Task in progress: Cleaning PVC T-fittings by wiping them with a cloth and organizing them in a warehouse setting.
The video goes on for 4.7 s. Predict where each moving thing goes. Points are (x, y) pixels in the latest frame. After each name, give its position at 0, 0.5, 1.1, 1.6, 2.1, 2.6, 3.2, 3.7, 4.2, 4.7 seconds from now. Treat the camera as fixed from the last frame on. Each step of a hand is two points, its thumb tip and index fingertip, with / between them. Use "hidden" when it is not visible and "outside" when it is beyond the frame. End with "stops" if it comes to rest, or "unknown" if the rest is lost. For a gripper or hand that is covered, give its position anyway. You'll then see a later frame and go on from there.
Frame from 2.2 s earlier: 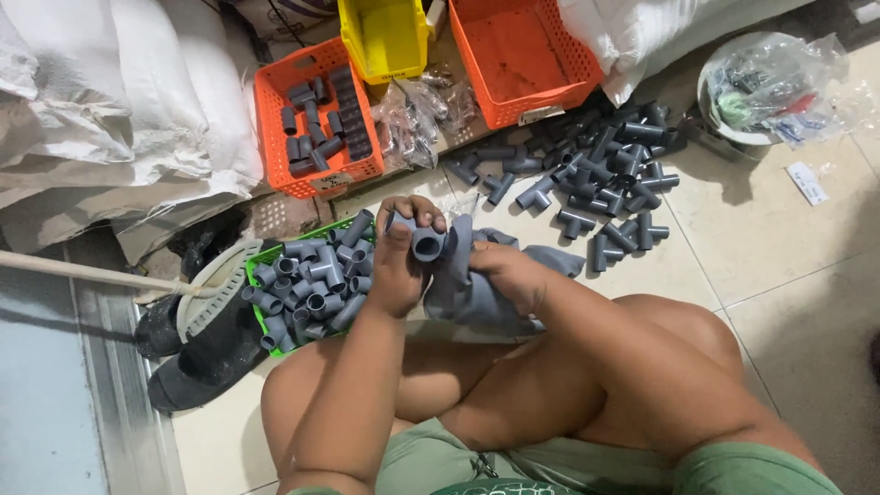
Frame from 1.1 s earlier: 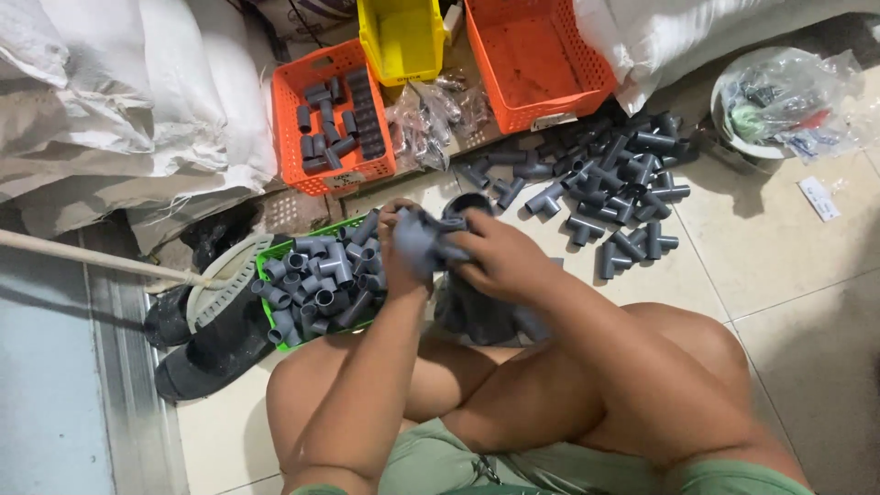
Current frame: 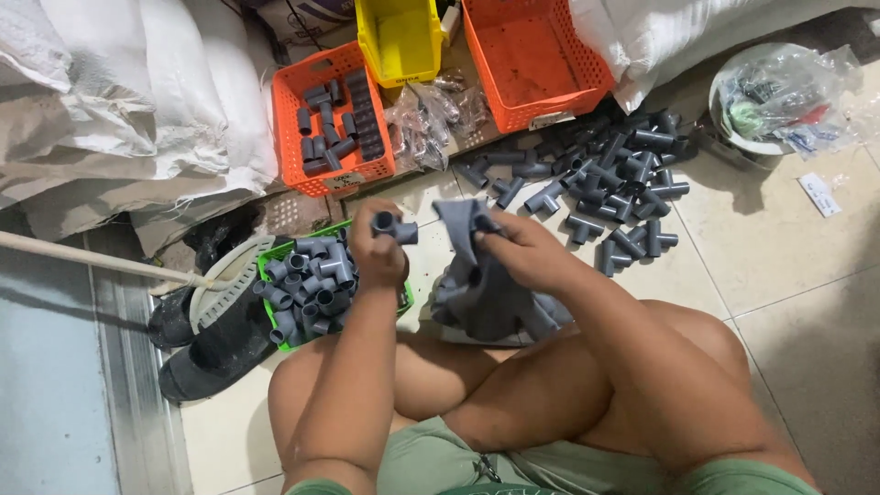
grey cloth: (485, 282) (481, 311) (469, 276) (479, 282) (485, 295) (475, 295) (485, 307) (466, 285) (474, 273) (489, 283)
grey PVC T-fitting: (392, 228) (446, 257) (420, 234) (431, 228) (442, 239) (435, 241) (461, 252) (400, 235) (441, 224) (466, 230)
left hand: (388, 228)/(401, 219) (474, 287)/(445, 243) (434, 233)/(425, 228) (393, 219)/(429, 221) (412, 273)/(444, 235) (393, 200)/(436, 219) (495, 266)/(461, 249) (343, 221)/(392, 215) (447, 224)/(436, 220) (462, 252)/(455, 243)
right hand: (481, 246)/(468, 246) (456, 284)/(446, 276) (453, 263)/(458, 237) (451, 259)/(449, 218) (461, 253)/(448, 242) (448, 250)/(449, 236) (465, 246)/(452, 249) (451, 243)/(447, 224) (469, 222)/(475, 208) (479, 209)/(470, 205)

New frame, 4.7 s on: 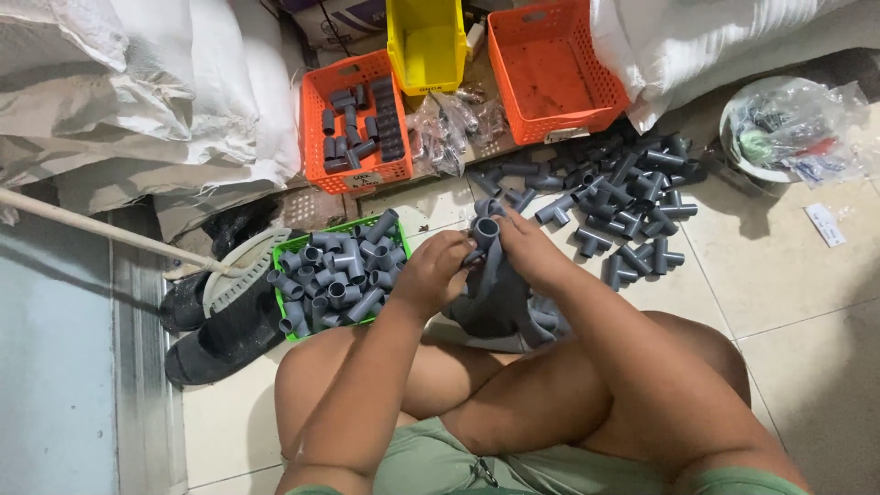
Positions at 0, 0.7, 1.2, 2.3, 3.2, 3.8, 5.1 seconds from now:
grey cloth: (499, 292) (492, 280) (490, 293) (529, 262) (690, 185) (529, 247) (500, 265)
grey PVC T-fitting: (483, 237) (467, 224) (444, 225) (399, 310) stops
grey PVC T-fitting: hidden hidden hidden hidden (482, 294) (450, 260) (442, 246)
left hand: (476, 258)/(471, 249) (475, 245)/(453, 218) (450, 236)/(430, 215) (394, 317)/(388, 306) (477, 304)/(478, 289) (468, 258)/(461, 241) (472, 249)/(442, 225)
right hand: (495, 218)/(486, 214) (491, 221)/(481, 198) (480, 223)/(478, 227) (575, 165)/(555, 168) (819, 146)/(772, 109) (483, 220)/(461, 211) (482, 257)/(487, 232)

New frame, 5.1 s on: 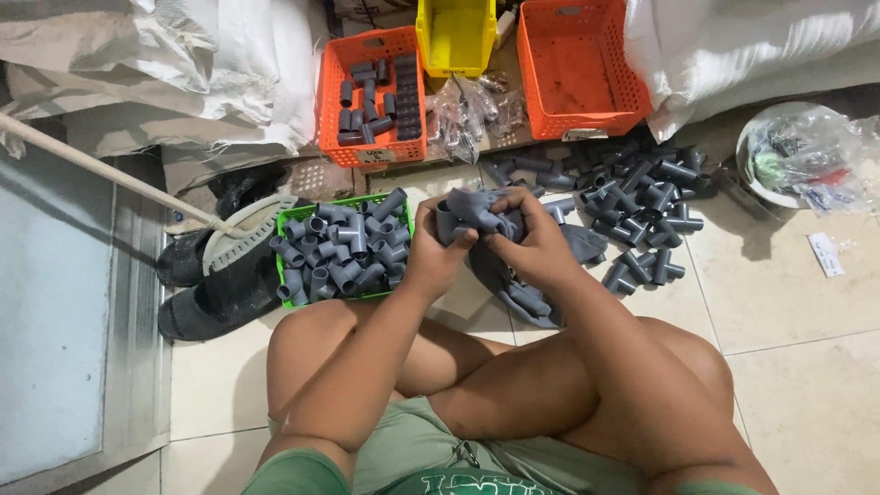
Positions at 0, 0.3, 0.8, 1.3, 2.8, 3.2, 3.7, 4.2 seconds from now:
grey cloth: (506, 247) (507, 234) (505, 224) (504, 226) (507, 230) (510, 267) (503, 269) (493, 241)
grey PVC T-fitting: (451, 223) (441, 222) (427, 213) (425, 206) (439, 207) (445, 215) (452, 227) (445, 208)
left hand: (480, 227)/(454, 203) (470, 225)/(450, 218) (454, 216)/(438, 206) (453, 204)/(437, 197) (430, 186)/(440, 193) (435, 213)/(456, 212) (440, 202)/(444, 211) (435, 192)/(433, 195)
right hand: (489, 238)/(497, 213) (498, 220)/(530, 162) (522, 210)/(526, 193) (482, 245)/(490, 220) (530, 168)/(517, 175) (470, 234)/(472, 250) (480, 253)/(469, 255) (502, 248)/(489, 227)

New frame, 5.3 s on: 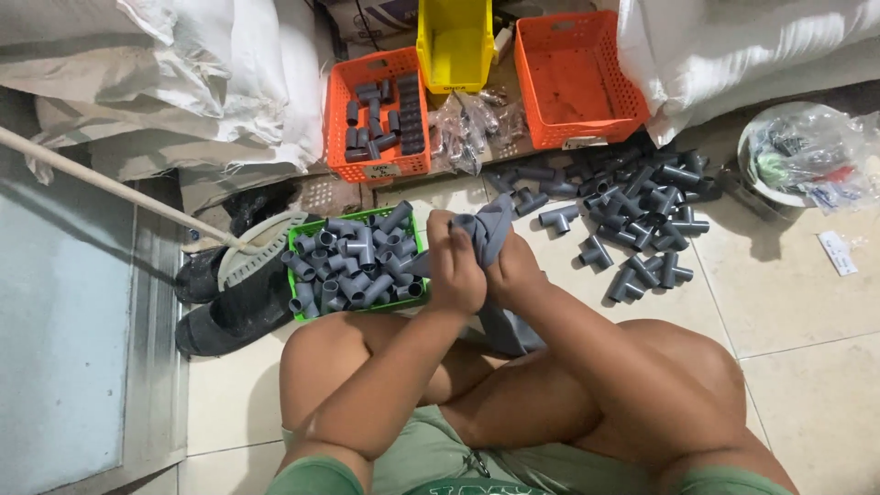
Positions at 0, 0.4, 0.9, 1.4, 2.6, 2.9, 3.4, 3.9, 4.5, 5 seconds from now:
grey cloth: (492, 268) (502, 321) (498, 264) (498, 278) (488, 261) (488, 264) (494, 270) (492, 266) (519, 236) (477, 257)
grey PVC T-fitting: (465, 231) (495, 276) (476, 233) (464, 236) (467, 248) (469, 262) (472, 253) (467, 267) (477, 228) (493, 236)
left hand: (449, 228)/(466, 224) (504, 312)/(498, 261) (480, 247)/(478, 232) (476, 257)/(461, 227) (454, 218)/(467, 237) (461, 222)/(470, 235) (481, 239)/(471, 237) (466, 225)/(478, 245) (456, 214)/(466, 232) (476, 236)/(474, 231)
right hand: (489, 242)/(473, 227) (490, 251)/(480, 270) (511, 247)/(497, 227) (501, 217)/(492, 219) (483, 260)/(492, 242) (494, 263)/(482, 244) (514, 234)/(496, 220) (488, 261)/(503, 251) (536, 199)/(529, 189) (515, 226)/(486, 211)

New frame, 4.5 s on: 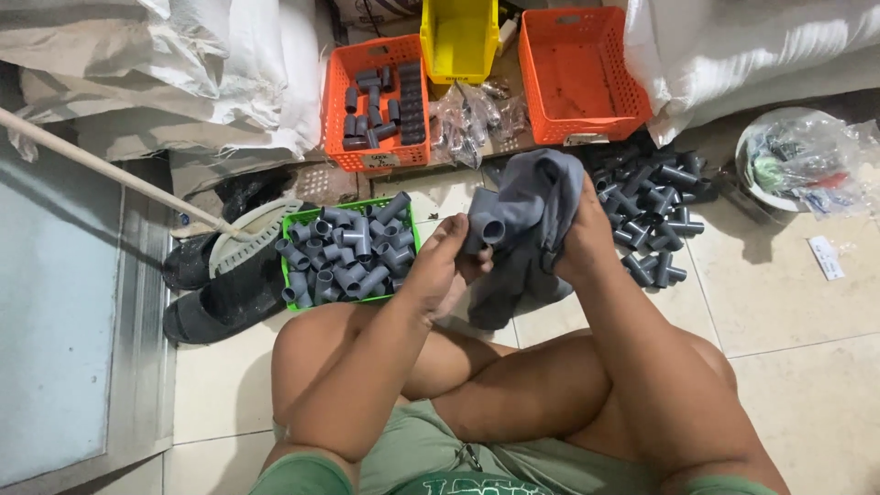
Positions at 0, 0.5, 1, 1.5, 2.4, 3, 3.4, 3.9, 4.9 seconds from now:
grey cloth: (527, 234) (483, 254) (486, 263) (481, 258) (530, 255) (563, 236) (680, 224) (791, 182) (630, 179)
grey PVC T-fitting: (485, 224) (500, 233) (462, 235) (470, 255) (346, 224) (293, 271) (301, 257) stops
left hand: (465, 209)/(474, 228) (483, 232)/(481, 227) (466, 225)/(466, 225) (459, 214)/(470, 230) (334, 204)/(326, 205) (292, 273)/(283, 275) (379, 236)/(362, 228) (509, 199)/(502, 179) (514, 197)/(509, 183)
right hand: (545, 197)/(538, 187) (523, 223)/(494, 207) (481, 243)/(487, 218) (479, 257)/(483, 229) (597, 178)/(573, 180) (633, 171)/(609, 171) (793, 178)/(735, 150) outside (602, 160)/(603, 136)

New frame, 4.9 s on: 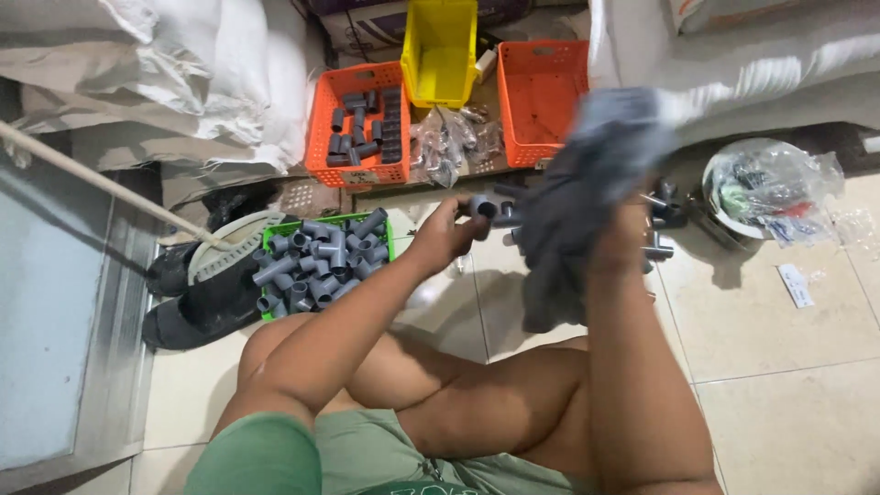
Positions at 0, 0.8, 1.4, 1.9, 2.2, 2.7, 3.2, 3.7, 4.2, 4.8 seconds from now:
grey cloth: (584, 206) (471, 283) (451, 280) (446, 269) (442, 276) (446, 298) (437, 239) (447, 281) (462, 282) (455, 285)
grey PVC T-fitting: (483, 209) (433, 256) (422, 252) (407, 249) (417, 256) (422, 254) (419, 251) (423, 245) (425, 245) (417, 256)
left hand: (480, 220)/(478, 207) (440, 257)/(432, 263) (409, 241)/(424, 247) (410, 237)/(406, 243) (416, 242)/(430, 252) (407, 233)/(410, 245) (423, 244)/(421, 265) (435, 256)/(430, 264) (443, 259)/(407, 232) (437, 257)/(432, 247)
right hand: (557, 189)/(561, 166) (455, 247)/(454, 252) (446, 245)/(452, 239) (435, 285)/(437, 264) (431, 287)/(443, 291) (447, 266)/(443, 260) (443, 260)/(441, 257) (468, 243)/(456, 241) (480, 237)/(472, 223) (452, 264)/(452, 251)

